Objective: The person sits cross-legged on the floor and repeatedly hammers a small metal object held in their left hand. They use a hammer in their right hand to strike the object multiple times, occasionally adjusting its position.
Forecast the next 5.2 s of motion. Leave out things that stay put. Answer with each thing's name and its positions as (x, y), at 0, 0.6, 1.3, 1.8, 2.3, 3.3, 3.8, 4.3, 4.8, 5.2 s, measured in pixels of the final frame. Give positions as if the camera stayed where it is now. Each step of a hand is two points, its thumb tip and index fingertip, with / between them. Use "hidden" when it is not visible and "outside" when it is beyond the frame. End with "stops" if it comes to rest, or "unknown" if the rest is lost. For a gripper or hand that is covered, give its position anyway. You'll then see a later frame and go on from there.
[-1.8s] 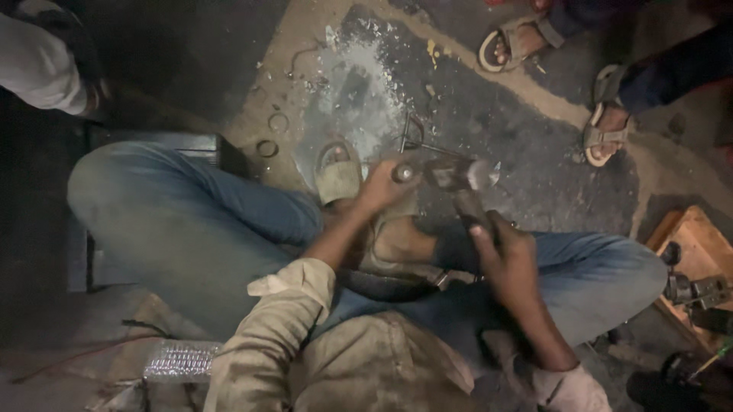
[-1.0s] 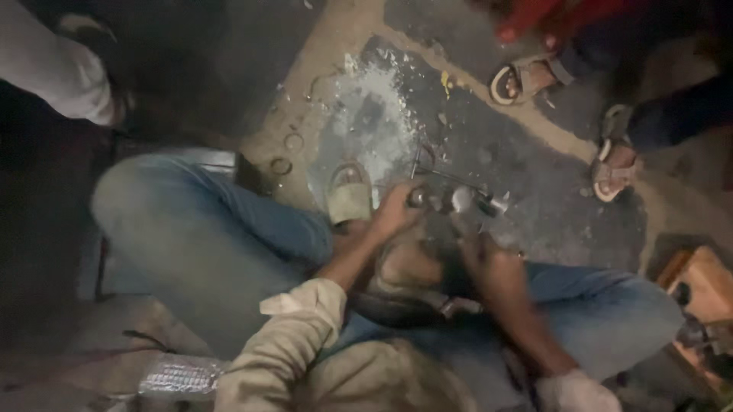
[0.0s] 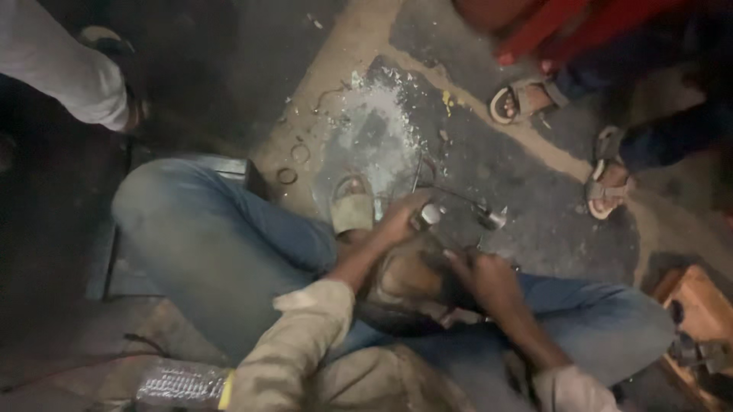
hammer: (439, 231) (482, 246) (463, 244) (471, 222) (579, 298) (465, 232) (454, 239) (471, 227) (477, 220) (481, 215)
dark tubular metal part: (415, 222) (401, 198) (401, 196) (417, 212) (417, 213) (401, 190) (396, 187) (410, 208) (414, 209) (409, 191)
yellow-handled screwdriver with metal cap: hidden (403, 193) (403, 191) (422, 207) (420, 207) (404, 187) (397, 184) (413, 202) (418, 200) (413, 186)
left hand: (431, 216)/(433, 191) (425, 196)/(413, 193) (423, 193)/(415, 189) (428, 217)/(426, 191) (426, 214)/(418, 184) (422, 194)/(410, 183) (417, 191)/(405, 182) (415, 216)/(411, 182) (420, 213)/(417, 181) (417, 203)/(407, 169)
right hand: (463, 266)/(476, 264) (496, 279)/(492, 295) (478, 276)/(471, 278) (470, 259)/(486, 247) (499, 281)/(513, 269) (479, 269)/(471, 281) (471, 271)/(465, 275) (461, 266)/(481, 249) (519, 265)/(540, 256) (481, 253)/(480, 258)

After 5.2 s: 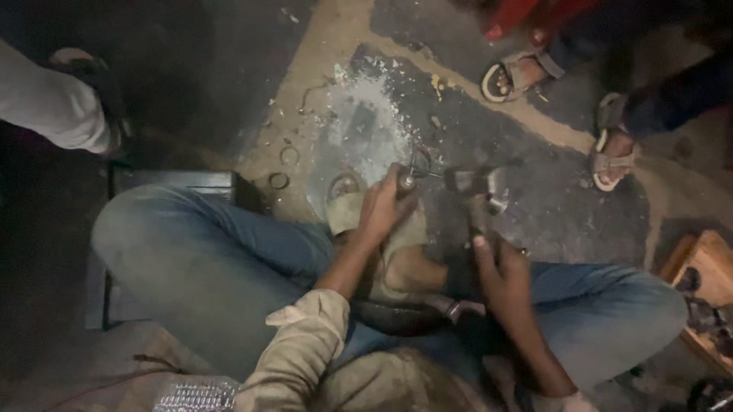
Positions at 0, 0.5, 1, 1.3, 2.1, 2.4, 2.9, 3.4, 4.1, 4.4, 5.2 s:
hammer: (478, 206) (452, 230) (445, 228) (444, 227) (437, 225) (443, 223) (436, 221) (439, 220) (443, 208) (556, 211) (464, 201)
dark tubular metal part: (403, 187) (391, 177) (393, 180) (391, 178) (382, 175) (384, 186) (390, 178) (389, 180) (404, 187) stops
yellow-handled screwdriver with metal cap: (407, 181) (394, 173) (395, 177) (393, 176) (383, 168) (386, 180) (391, 176) (391, 177) (405, 184) (410, 185) (412, 182)
left hand: (412, 198)/(399, 164) (410, 180)/(394, 164) (411, 184)/(395, 166) (408, 184)/(395, 166) (402, 180)/(390, 170) (404, 187)/(385, 162) (409, 186)/(397, 168) (409, 185)/(396, 165) (413, 198)/(402, 165) stops
right hand: (480, 245)/(480, 249) (464, 264)/(466, 278) (459, 262)/(460, 281) (459, 259)/(459, 275) (450, 258)/(451, 277) (454, 254)/(454, 269) (448, 254)/(447, 269) (452, 254)/(450, 267) (449, 241)/(464, 240) (524, 239)/(532, 237) (458, 238)/(468, 235)

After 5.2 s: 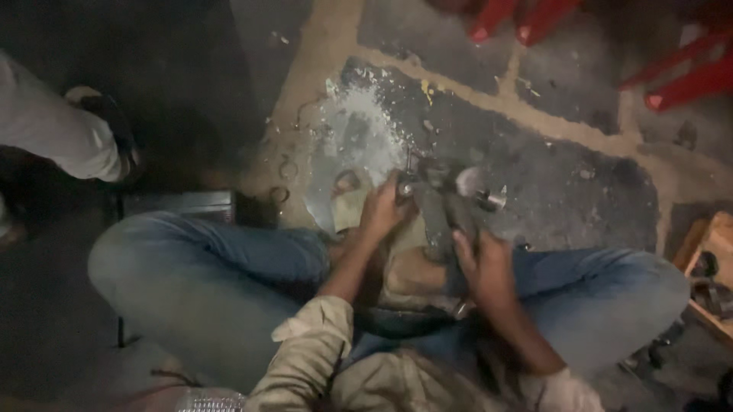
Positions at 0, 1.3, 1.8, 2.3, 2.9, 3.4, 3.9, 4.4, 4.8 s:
hammer: (456, 204) (430, 245) (428, 245) (429, 238) (444, 202) (468, 201) (442, 236) (442, 235) (445, 223)
dark tubular metal part: (403, 195) (386, 184) (388, 186) (391, 187) (407, 190) (407, 187) (386, 179) (390, 180) (396, 186)
yellow-handled screwdriver with metal cap: (407, 189) (390, 180) (391, 183) (396, 186) (405, 183) (412, 181) (388, 175) (393, 177) (399, 181)
left hand: (411, 202)/(396, 167) (400, 188)/(388, 170) (401, 192)/(389, 174) (400, 204)/(388, 171) (409, 205)/(397, 171) (408, 197)/(396, 167) (401, 186)/(387, 165) (404, 188)/(391, 167) (408, 199)/(395, 168)
right hand: (453, 240)/(463, 236) (450, 266)/(444, 291) (447, 266)/(438, 292) (447, 263)/(443, 286) (456, 238)/(470, 234) (472, 236)/(479, 242) (458, 266)/(466, 282) (458, 266)/(464, 285) (458, 258)/(465, 270)

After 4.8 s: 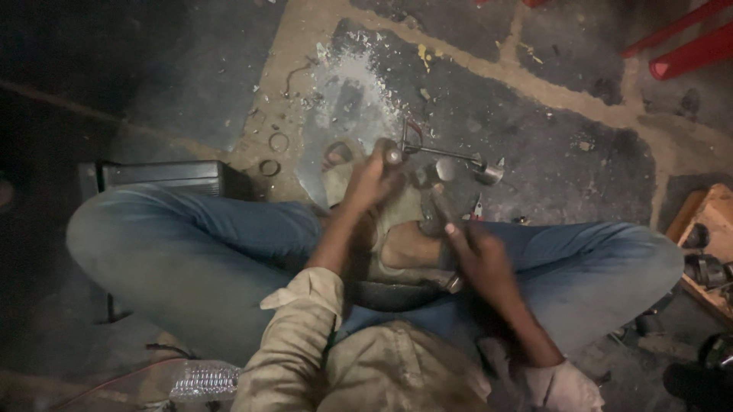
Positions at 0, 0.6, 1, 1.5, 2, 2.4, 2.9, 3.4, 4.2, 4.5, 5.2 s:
hammer: (440, 197) (502, 142) (431, 217) (466, 208) (436, 265) (419, 232) (415, 184) stops
dark tubular metal part: (389, 159) (404, 164) (389, 188) (371, 170) (378, 195) (383, 207) (381, 206) (379, 208) (384, 213) (383, 213) (372, 179)
yellow-handled screwdriver with metal cap: (393, 154) (407, 157) (420, 156) (436, 156) (436, 156) (436, 156) (436, 156) (436, 156) (426, 171) (435, 159) (376, 174)
left hand: (402, 173)/(388, 141) (409, 176)/(399, 137) (401, 169)/(403, 160) (372, 167)/(370, 156) (389, 195)/(382, 184) (389, 214)/(387, 199) (391, 209)/(386, 199) (388, 213)/(382, 198) (396, 215)/(388, 206) (401, 221)/(393, 208) (384, 178)/(380, 169)
right hand: (453, 232)/(459, 245) (504, 194)/(510, 190) (449, 236)/(452, 227) (476, 225)/(461, 247) (430, 237)/(426, 252) (408, 249)/(415, 236) (444, 260)/(442, 240) (461, 166)/(469, 154) (437, 185)/(451, 184) (437, 171)/(453, 180) (393, 191)/(415, 179)

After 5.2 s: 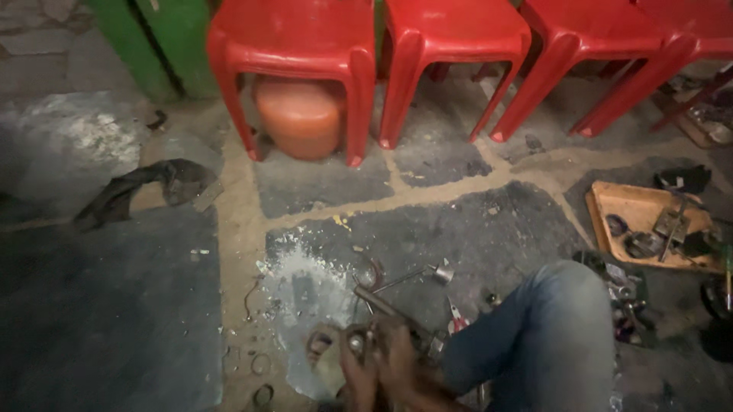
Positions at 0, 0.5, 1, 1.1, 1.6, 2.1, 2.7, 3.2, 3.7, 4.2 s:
hammer: (395, 312) (401, 321) (388, 310) (388, 309) (427, 312) (392, 346) (400, 330) (391, 339) (445, 354) (437, 365)
dark tubular metal part: (356, 343) (307, 365) (295, 373) (311, 371) (329, 356) (346, 358) (341, 354) (340, 357) (347, 345) (356, 346)
yellow-handled screwdriver with metal cap: (356, 341) (328, 358) (292, 379) (311, 376) (335, 360) (338, 360) (342, 360) (339, 362) (343, 339) (354, 350)
left hand: (365, 337)/(358, 330) (285, 363)/(309, 352) (327, 361)/(312, 359) (337, 360)/(321, 362) (346, 353)/(330, 345) (357, 360)/(346, 343) (352, 356)/(339, 336) (350, 354)/(336, 335) (351, 332)/(342, 318) (349, 322)/(351, 318)
right hand: (379, 343)/(390, 320) (417, 322)/(422, 326) (401, 320)/(406, 323) (403, 319)/(409, 320) (416, 313)/(417, 306) (414, 373)/(419, 353) (425, 358)/(428, 351) (410, 370)/(414, 352) (456, 358)/(458, 383) (451, 370)/(456, 396)

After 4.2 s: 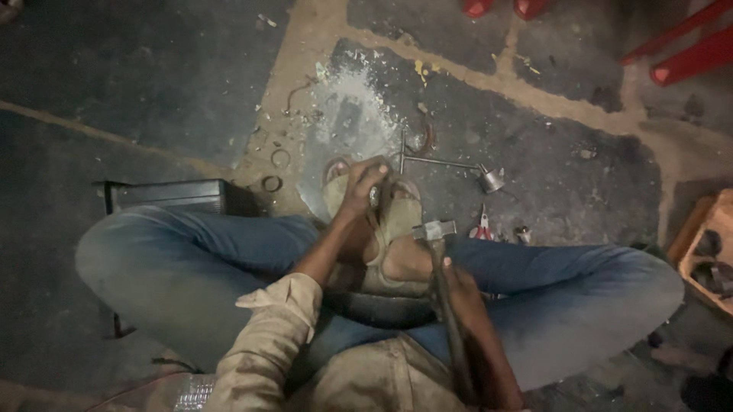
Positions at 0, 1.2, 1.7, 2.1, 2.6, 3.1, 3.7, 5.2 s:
hammer: (438, 252) (450, 187) (575, 240) (468, 211) (444, 235) (437, 230) (452, 204) (442, 226)
dark tubular metal part: (376, 192) (403, 183) (406, 181) (386, 165) (381, 166) (384, 171) (398, 180) (379, 161)
yellow-handled screwdriver with metal cap: (373, 191) (406, 181) (409, 178) (387, 161) (382, 165) (386, 171) (400, 177) (378, 160)
left hand: (381, 167)/(384, 167) (420, 188)/(415, 173) (423, 182)/(417, 173) (406, 166)/(397, 162) (402, 168)/(391, 169) (403, 174)/(396, 174) (418, 184)/(414, 173) (400, 165)/(391, 165)
right hand: (450, 261)/(438, 283) (442, 224)/(463, 209) (506, 234)/(514, 234) (460, 244)/(468, 236) (444, 257)/(451, 259) (441, 254)/(447, 265) (446, 233)/(457, 224) (445, 251)/(445, 265)

